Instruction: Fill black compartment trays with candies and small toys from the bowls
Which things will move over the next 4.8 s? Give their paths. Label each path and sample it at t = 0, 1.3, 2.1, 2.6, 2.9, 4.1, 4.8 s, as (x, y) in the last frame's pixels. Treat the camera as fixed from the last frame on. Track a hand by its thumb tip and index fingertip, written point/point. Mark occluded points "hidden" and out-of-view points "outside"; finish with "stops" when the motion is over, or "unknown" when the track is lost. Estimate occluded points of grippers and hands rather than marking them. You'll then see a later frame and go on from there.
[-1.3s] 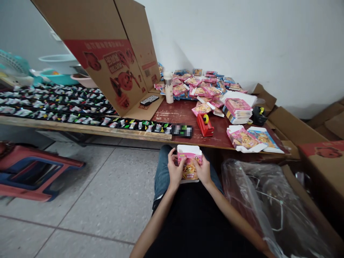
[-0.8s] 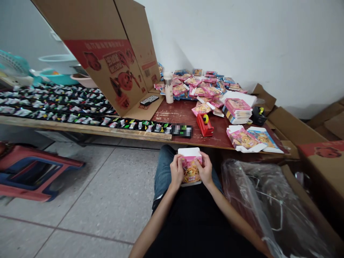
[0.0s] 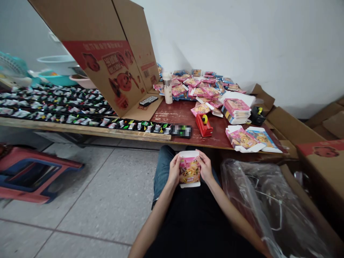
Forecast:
pink printed carton: (190, 170) (191, 174) (192, 170) (192, 169) (187, 159) (188, 129) (187, 103)
left hand: (181, 157)/(183, 153) (187, 159)/(185, 159) (187, 160)/(188, 158) (186, 159)/(186, 156) (183, 159)/(179, 152) (173, 156)/(166, 146) (188, 160)/(190, 156)
right hand: (196, 157)/(196, 152) (197, 160)/(193, 160) (210, 126)/(210, 128) unknown

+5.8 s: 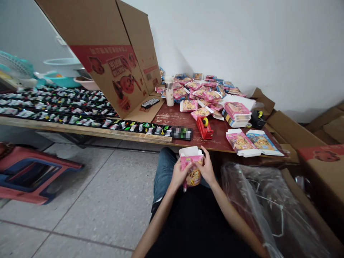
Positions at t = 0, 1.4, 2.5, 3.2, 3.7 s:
pink printed carton: (191, 167) (191, 175) (190, 173) (187, 168) (180, 158)
left hand: (191, 163)/(192, 162) (183, 160)/(182, 156) (188, 162)/(188, 160) (181, 159)/(177, 154) (185, 164)/(183, 159)
right hand: (193, 161)/(199, 149) (196, 162)/(195, 162) (209, 127)/(209, 130) (210, 134)/(209, 136) (189, 160)/(189, 165)

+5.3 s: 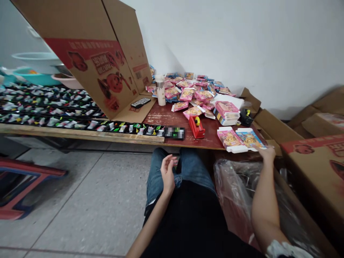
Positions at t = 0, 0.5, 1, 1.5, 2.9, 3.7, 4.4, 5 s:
blue printed carton: hidden (253, 136) (186, 168) (186, 170) (184, 172) (181, 169) (181, 177) (182, 177)
left hand: (172, 160)/(172, 156) (172, 160)/(171, 157) (181, 165)/(176, 152) (181, 164)/(184, 159) (183, 174)/(190, 168) (174, 162)/(171, 155) (176, 162)/(176, 157) (178, 161)/(178, 163)

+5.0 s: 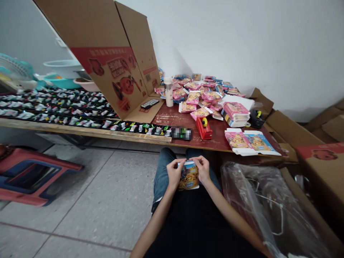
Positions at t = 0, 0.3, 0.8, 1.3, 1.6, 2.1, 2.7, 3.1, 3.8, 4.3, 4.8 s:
blue printed carton: (189, 176) (188, 175) (188, 175) (188, 174) (187, 174) (186, 173) (188, 165) (188, 164) (181, 157) (183, 159) (184, 135)
left hand: (184, 160)/(185, 162) (182, 160)/(184, 161) (184, 162)/(186, 165) (184, 161)/(184, 160) (184, 161)/(184, 161) (181, 159)/(181, 160) (185, 162)/(182, 157) (184, 161)/(181, 156) (181, 162)/(179, 156) (183, 165)/(183, 159) (172, 160)/(162, 151)
right hand: (194, 159)/(194, 162) (194, 158)/(194, 161) (194, 158)/(196, 165) (191, 163)/(193, 164) (191, 164)/(193, 166) (191, 163)/(191, 161) (207, 129)/(208, 130) (210, 130)/(210, 131) (207, 145)/(207, 148) (186, 158)/(187, 162) (190, 134)/(189, 133)

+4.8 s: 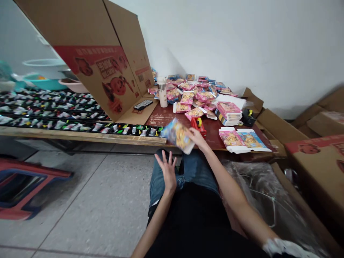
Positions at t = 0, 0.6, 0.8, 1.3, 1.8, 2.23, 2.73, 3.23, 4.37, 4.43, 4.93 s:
blue printed carton: (178, 135) (190, 110) stops
blue printed carton: (251, 140) (250, 139) (253, 141) (250, 140) (251, 138) (178, 166) (178, 169) (174, 167) (173, 167) (172, 168) (175, 170)
left hand: (167, 161)/(157, 153) (183, 162)/(184, 158) (181, 161)/(183, 158) (181, 161)/(183, 158) (181, 161)/(183, 158) (170, 162)/(182, 156) (175, 164)/(179, 157) (172, 163)/(177, 157) (172, 163)/(177, 157) (170, 165)/(176, 158) (170, 165)/(177, 159)
right hand: (185, 134)/(184, 134) (253, 154)/(250, 144) (259, 152)/(256, 147) (253, 153)/(250, 149) (255, 143)/(256, 144) (185, 190)/(178, 183) unknown

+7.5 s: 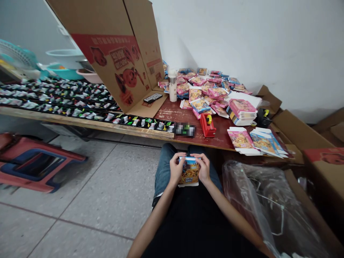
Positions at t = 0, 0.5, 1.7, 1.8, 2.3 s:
blue printed carton: (189, 172) (192, 171) (191, 167) (189, 163) (183, 152)
right hand: (196, 159)/(195, 159) (203, 151)/(201, 153) (211, 132)/(209, 134) (211, 132)/(209, 134) (206, 145)/(204, 148)

